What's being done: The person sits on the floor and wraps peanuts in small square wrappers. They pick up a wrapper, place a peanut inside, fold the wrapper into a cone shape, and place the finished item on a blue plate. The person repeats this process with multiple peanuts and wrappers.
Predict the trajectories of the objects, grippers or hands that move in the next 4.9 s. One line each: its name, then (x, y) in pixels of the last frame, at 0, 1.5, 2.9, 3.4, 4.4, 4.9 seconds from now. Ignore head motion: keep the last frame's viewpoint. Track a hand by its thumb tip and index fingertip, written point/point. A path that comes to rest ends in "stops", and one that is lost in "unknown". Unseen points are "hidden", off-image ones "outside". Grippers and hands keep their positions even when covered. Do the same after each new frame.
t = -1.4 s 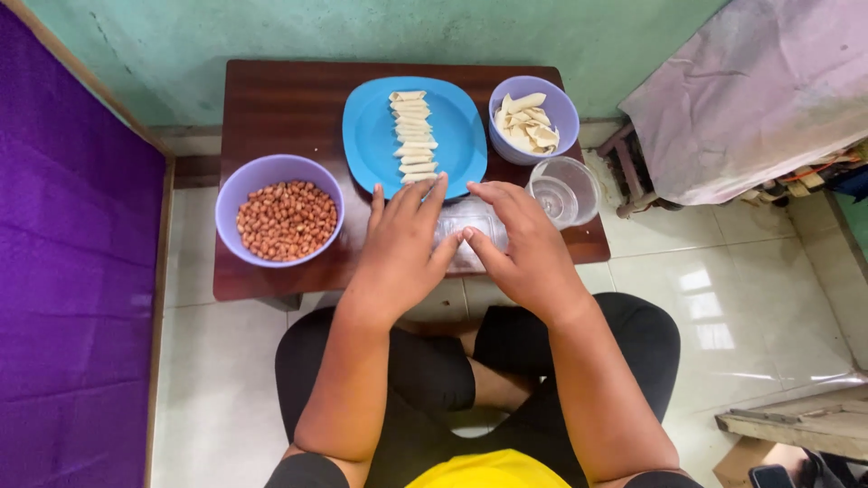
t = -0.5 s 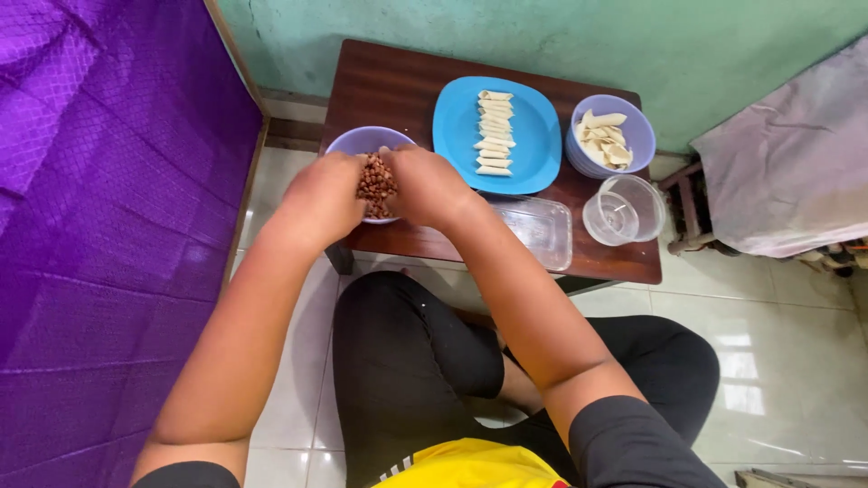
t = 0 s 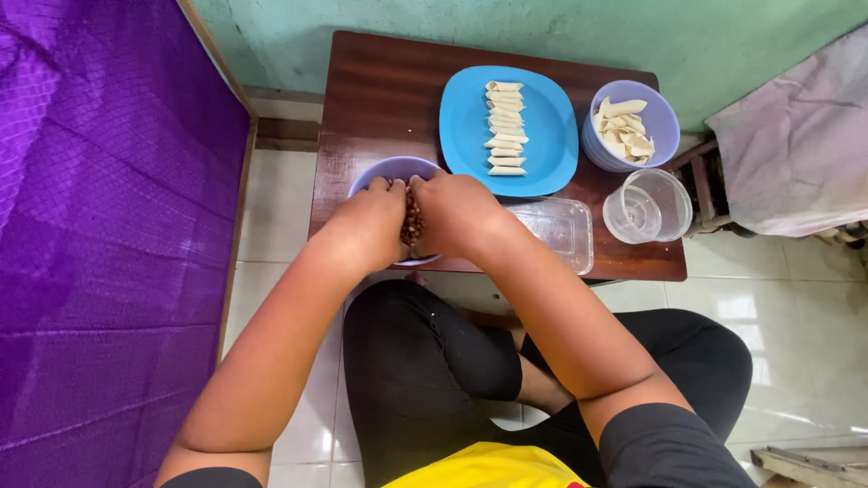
left hand: (401, 246)/(395, 188) (401, 230)/(403, 216) (395, 233)/(401, 209) (394, 236)/(410, 209) (402, 241)/(405, 232) (397, 247)/(400, 242)
right hand: (423, 244)/(423, 189) (416, 237)/(420, 204) (416, 234)/(417, 204) (412, 235)/(405, 200) (428, 226)/(430, 228) (429, 234)/(425, 217)

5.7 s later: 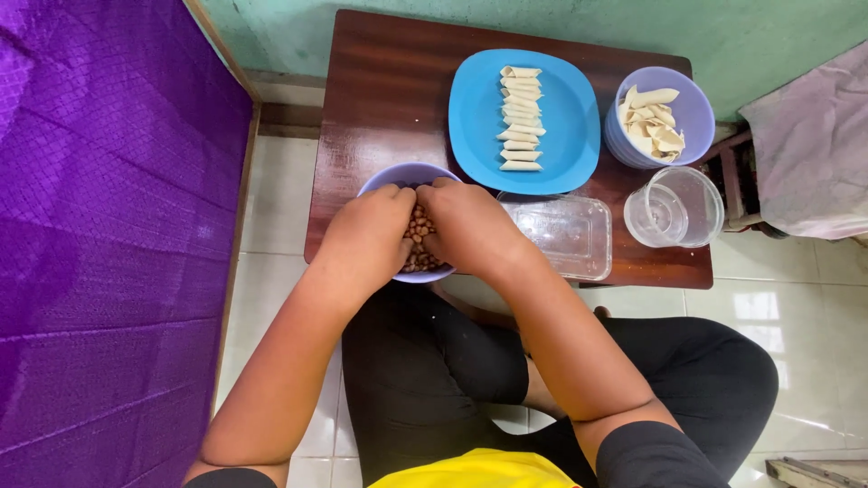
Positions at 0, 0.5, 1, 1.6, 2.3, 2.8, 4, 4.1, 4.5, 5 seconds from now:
left hand: (400, 243)/(402, 208) (383, 225)/(393, 211) (402, 252)/(399, 238) (418, 253)/(417, 228) (530, 306)/(542, 279) (665, 268)/(681, 233) (611, 125)/(604, 103) (609, 125)/(600, 102) (619, 118)/(617, 115) (666, 115)/(672, 112)
right hand: (430, 237)/(425, 203) (434, 205)/(426, 198) (428, 245)/(430, 242) (437, 242)/(435, 242) (556, 295)/(559, 290) (739, 229)/(741, 222) (701, 174)/(693, 134) (702, 175)/(694, 134) (723, 173)/(711, 131) (755, 179)/(743, 136)

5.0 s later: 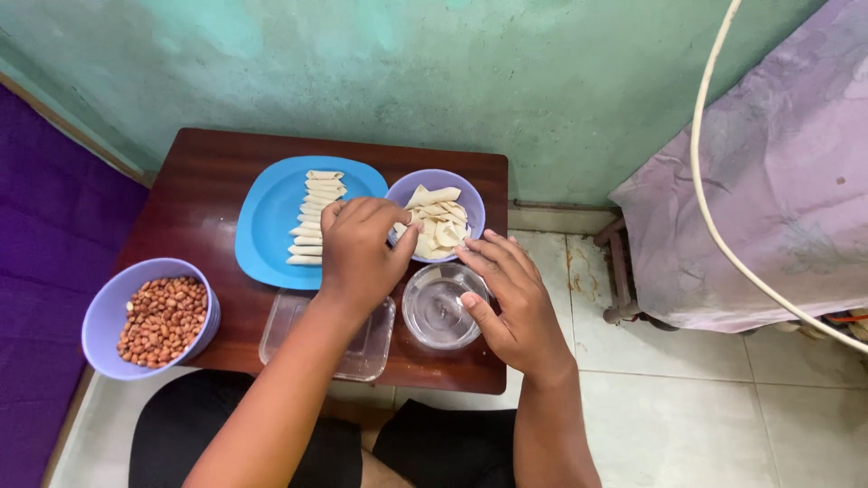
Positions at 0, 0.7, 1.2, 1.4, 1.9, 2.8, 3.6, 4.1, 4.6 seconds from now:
small square dough wrapper: (406, 225) (416, 338) (401, 359) (399, 360) (388, 369) (392, 371) (396, 357) stops
left hand: (414, 224)/(410, 223) (411, 338)/(398, 332) (394, 359)/(391, 346) (391, 365)/(388, 349) (388, 373)/(387, 357) (381, 397)/(380, 365) (380, 379)/(379, 342) stops
right hand: (461, 293)/(453, 248) (436, 354)/(434, 314) (419, 371)/(418, 336) (405, 372)/(407, 331) (393, 375)/(401, 332) (406, 366)/(414, 329) (408, 359)/(419, 326) (414, 354)/(424, 325) (404, 362)/(415, 331)

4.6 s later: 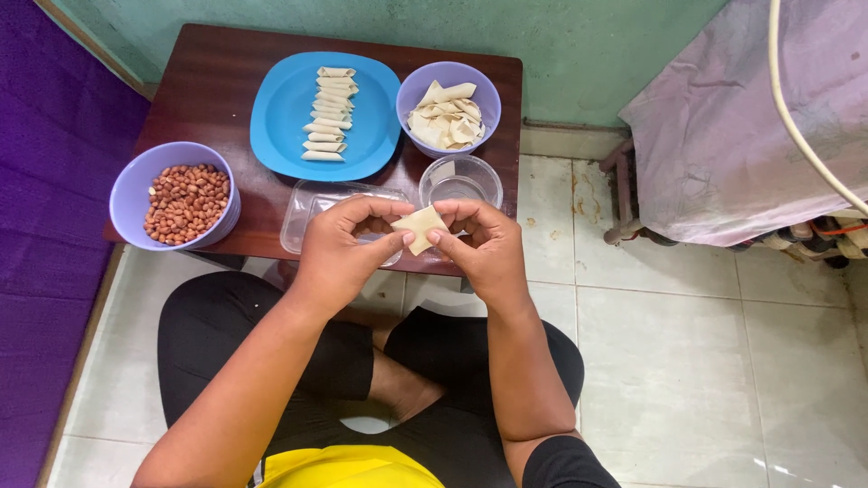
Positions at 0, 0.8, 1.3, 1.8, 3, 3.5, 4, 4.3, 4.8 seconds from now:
small square dough wrapper: (420, 228) (421, 229) (420, 227) (428, 221) (434, 248) (430, 256) stops
left hand: (409, 242)/(406, 208) (402, 218)/(404, 228) (394, 222)/(404, 233) (404, 213)/(410, 224) (425, 234)/(418, 215) (424, 238)/(416, 218) (419, 230)/(415, 212) stops
right hand: (428, 234)/(438, 208) (435, 223)/(424, 235) (434, 228)/(426, 239) (442, 221)/(434, 234) (440, 232)/(442, 221) (433, 233)/(435, 234) stops

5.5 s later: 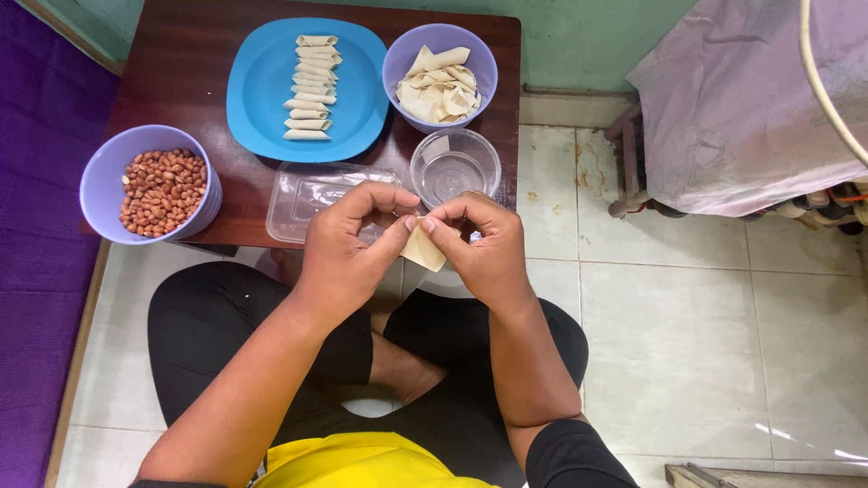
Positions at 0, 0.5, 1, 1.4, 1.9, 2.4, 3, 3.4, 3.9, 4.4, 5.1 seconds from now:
small square dough wrapper: (423, 247) (425, 246) (422, 248) (423, 248) (428, 248) (438, 233) (425, 220) (433, 230) (438, 237) (440, 236) (441, 244)
left hand: (409, 220)/(415, 203) (409, 221)/(415, 204) (406, 222)/(412, 205) (405, 220)/(412, 201) (420, 221)/(421, 212) (425, 227)/(419, 203) (411, 213)/(398, 190) (420, 217)/(409, 190) (426, 225)/(418, 192) (426, 227)/(418, 192) (435, 226)/(430, 195)
right hand: (423, 221)/(428, 225) (424, 221)/(429, 225) (421, 223)/(426, 229) (421, 224)/(426, 229) (426, 226)/(431, 232) (456, 212)/(445, 212) (459, 216)/(449, 203) (457, 245)/(439, 199) (454, 270)/(430, 206) (455, 276)/(434, 203) (446, 216)/(449, 224)

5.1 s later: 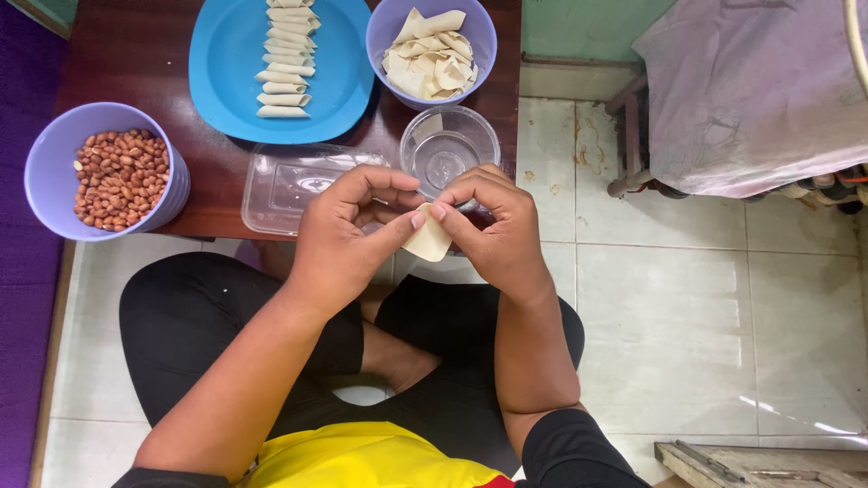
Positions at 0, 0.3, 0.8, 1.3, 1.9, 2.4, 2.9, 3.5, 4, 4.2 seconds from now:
left hand: (422, 216)/(415, 181) (419, 211)/(417, 183) (414, 207)/(410, 181) (416, 209)/(411, 188) (415, 210)/(416, 185) (416, 209)/(418, 189) (407, 207)/(400, 194) (420, 208)/(405, 189) stops
right hand: (433, 205)/(436, 214) (430, 206)/(435, 214) (430, 202)/(433, 211) (425, 207)/(431, 214) (425, 207)/(431, 214) (427, 207)/(430, 215) (420, 218)/(429, 220) (427, 217)/(437, 220) stops

